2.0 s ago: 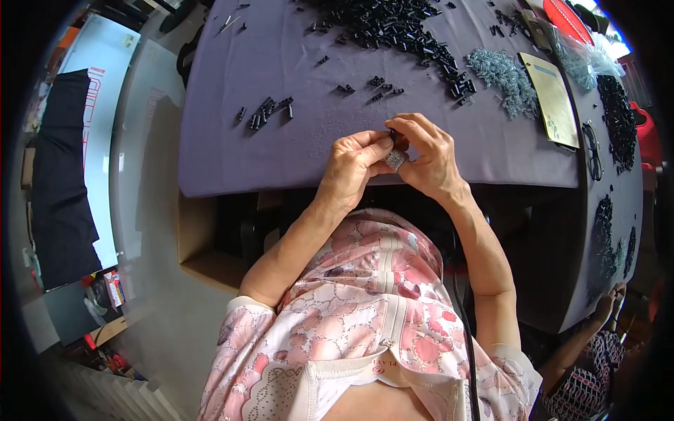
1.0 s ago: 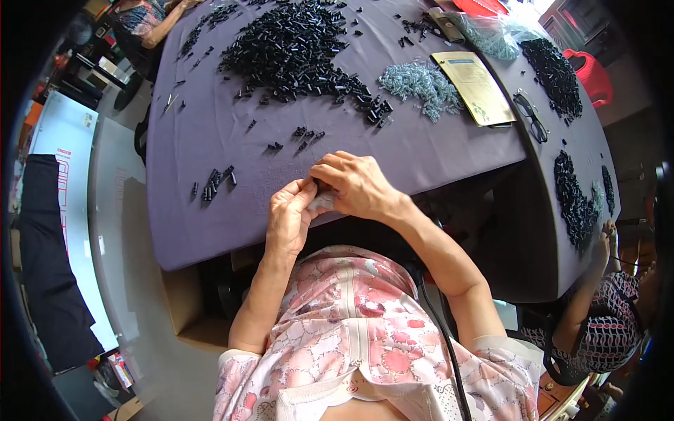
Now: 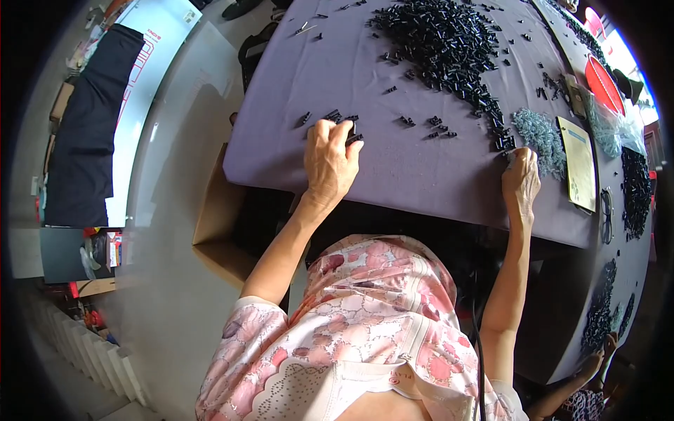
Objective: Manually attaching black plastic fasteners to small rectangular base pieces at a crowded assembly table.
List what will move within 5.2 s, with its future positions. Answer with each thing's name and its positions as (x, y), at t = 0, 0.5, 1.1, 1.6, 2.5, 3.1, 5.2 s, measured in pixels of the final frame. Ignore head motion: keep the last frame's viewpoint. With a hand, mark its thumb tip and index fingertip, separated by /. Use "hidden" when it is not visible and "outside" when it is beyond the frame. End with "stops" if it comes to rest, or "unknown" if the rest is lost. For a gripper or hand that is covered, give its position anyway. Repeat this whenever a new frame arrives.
black plastic fastener: (355, 138) (351, 132) (347, 125) stops
black plastic fastener: hidden hidden hidden hidden (495, 144) (465, 147) (423, 156)
left hand: (359, 145)/(350, 129) (349, 111)/(347, 110) (423, 132)/(424, 123) (487, 141)/(494, 139) (492, 148)/(493, 137) (466, 150)/(466, 136) (420, 157)/(421, 151)
right hand: (518, 158)/(518, 153) (517, 161)/(516, 156) (514, 165)/(514, 161) (511, 166)/(513, 161) (509, 168)/(510, 165) (501, 165)/(502, 153) (445, 170)/(441, 149)

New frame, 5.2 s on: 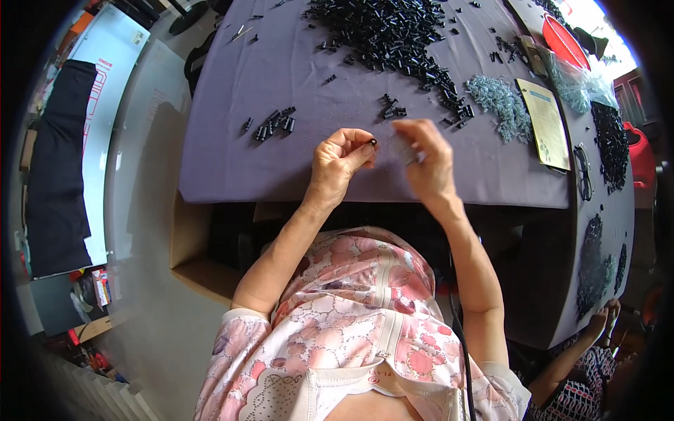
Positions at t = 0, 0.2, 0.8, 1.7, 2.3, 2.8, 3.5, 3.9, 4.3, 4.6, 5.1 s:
black plastic fastener: (373, 142) (374, 144) (374, 145) (379, 145) (381, 146) (382, 146) (380, 145) (378, 140) (384, 141) (384, 143) (387, 147)
left hand: (370, 144)/(370, 138) (372, 147)/(372, 139) (374, 146)/(374, 137) (377, 148)/(378, 140) (379, 148)/(381, 141) (380, 149)/(383, 141) (379, 146)/(380, 140) (373, 142)/(372, 137) (380, 144)/(378, 140) (378, 144)/(378, 142) (377, 143)/(394, 147)
right hand: (398, 152)/(389, 131) (421, 123)/(409, 109) (417, 122)/(407, 108) (407, 157)/(386, 137) (411, 157)/(386, 139) (406, 158)/(390, 136) (403, 153)/(388, 136) (384, 159)/(381, 126) (384, 158)/(386, 122) (381, 159)/(384, 129) (391, 162)/(387, 132)

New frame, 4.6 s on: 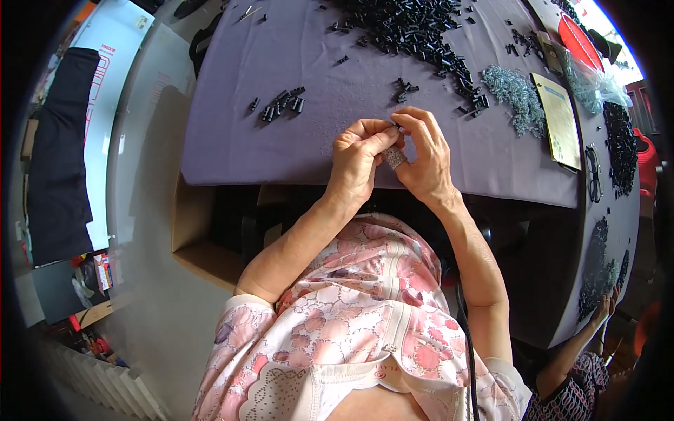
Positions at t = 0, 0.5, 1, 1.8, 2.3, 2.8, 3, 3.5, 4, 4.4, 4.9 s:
black plastic fastener: (398, 128) (400, 132) (399, 135) (331, 118) (323, 113) (316, 109) stops
black plastic fastener: hidden hidden hidden hidden hidden hidden hidden (473, 115) (430, 122) (419, 131) (412, 145)
left hand: (391, 129)/(391, 127) (390, 128)/(407, 133) (389, 131)/(400, 134) (329, 124)/(329, 115) (328, 118)/(325, 103) (419, 127)/(421, 119) (428, 116)/(433, 109) (470, 117)/(468, 112) (429, 125)/(427, 122) (417, 135)/(414, 130) (409, 149)/(413, 139)
right hand: (393, 145)/(398, 114) (403, 149)/(400, 117) (401, 151)/(398, 125) (515, 122)/(512, 111) (512, 115)/(513, 109) (489, 120)/(491, 104) (497, 122)/(502, 109) (492, 120)/(496, 108) (449, 139)/(441, 117) (440, 147)/(429, 126) (435, 156)/(423, 141)

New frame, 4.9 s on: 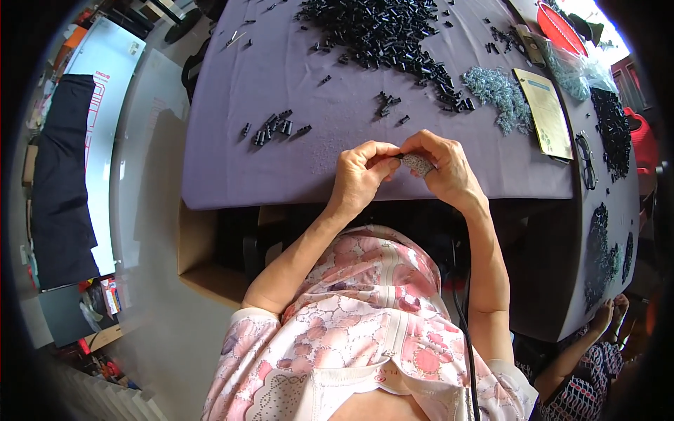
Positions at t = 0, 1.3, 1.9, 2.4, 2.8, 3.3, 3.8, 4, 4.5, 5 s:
black plastic fastener: (399, 156) (389, 146) (391, 149) (393, 156) stops
small black plastic insert: hidden (406, 135) (399, 146) (398, 154) (399, 150) hidden hidden hidden hidden hidden
left hand: (397, 160)/(400, 150) (392, 152)/(388, 143) (394, 155)/(388, 147) (395, 162)/(389, 154) (389, 151)/(390, 149) (388, 151)/(386, 149) (391, 150)/(391, 148) stops
right hand: (423, 164)/(409, 150) (418, 145)/(411, 131) (411, 156)/(405, 142) (418, 162)/(406, 146) (418, 165)/(407, 145) (415, 162)/(405, 146) (408, 158)/(404, 144) (411, 157)/(405, 142) (407, 155)/(401, 142) (405, 155)/(402, 146)

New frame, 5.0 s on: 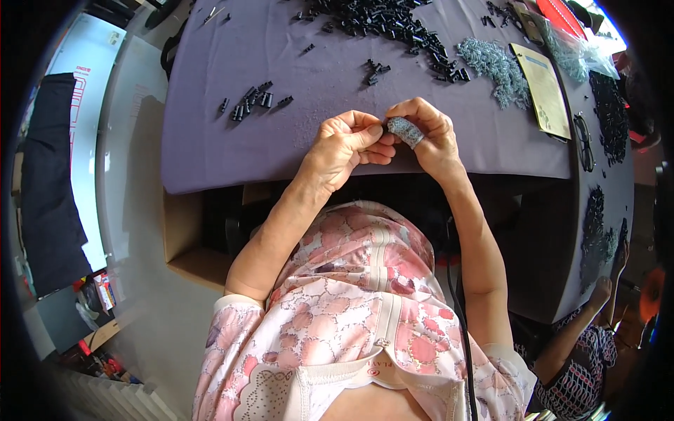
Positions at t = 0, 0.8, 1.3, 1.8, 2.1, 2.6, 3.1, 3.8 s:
black plastic fastener: (384, 127) (383, 123) (381, 116) (385, 117) (384, 119) (383, 121) (375, 130) (379, 112)
left hand: (377, 124)/(381, 122) (375, 121)/(377, 119) (371, 116)/(372, 115) (376, 121)/(378, 116) (377, 122)/(376, 118) (376, 121)/(377, 117) (364, 120)/(365, 116) (373, 118)/(376, 98)
right hand: (395, 126)/(392, 117) (398, 125)/(392, 117) (379, 139)/(383, 109) (382, 136)/(386, 105) (380, 135)/(382, 106) (382, 135)/(382, 111) (382, 137)/(376, 117) (504, 107)/(503, 100)

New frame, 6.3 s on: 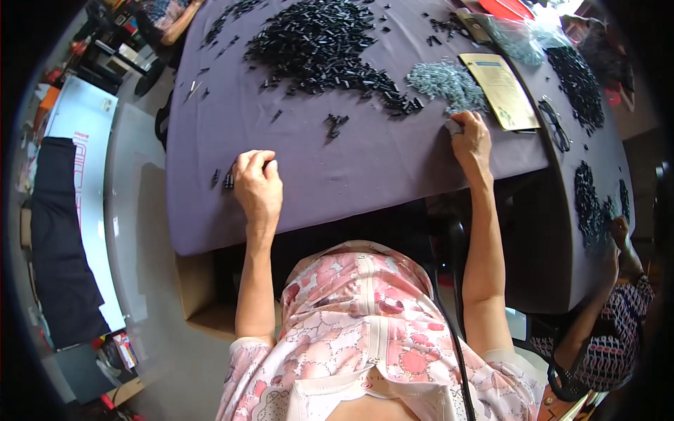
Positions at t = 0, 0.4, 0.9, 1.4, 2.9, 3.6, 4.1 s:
left hand: (269, 166)/(268, 158) (284, 166)/(283, 160) (292, 168)/(292, 163) (293, 168)/(293, 164) (384, 142)/(379, 147) (372, 140)/(372, 144) (375, 134)/(377, 141)
right hand: (453, 124)/(452, 118) (451, 129)/(445, 120) (451, 135)/(444, 126) (454, 130)/(449, 116) (397, 148)/(391, 132) (406, 150)/(399, 142) (394, 149)/(382, 134)

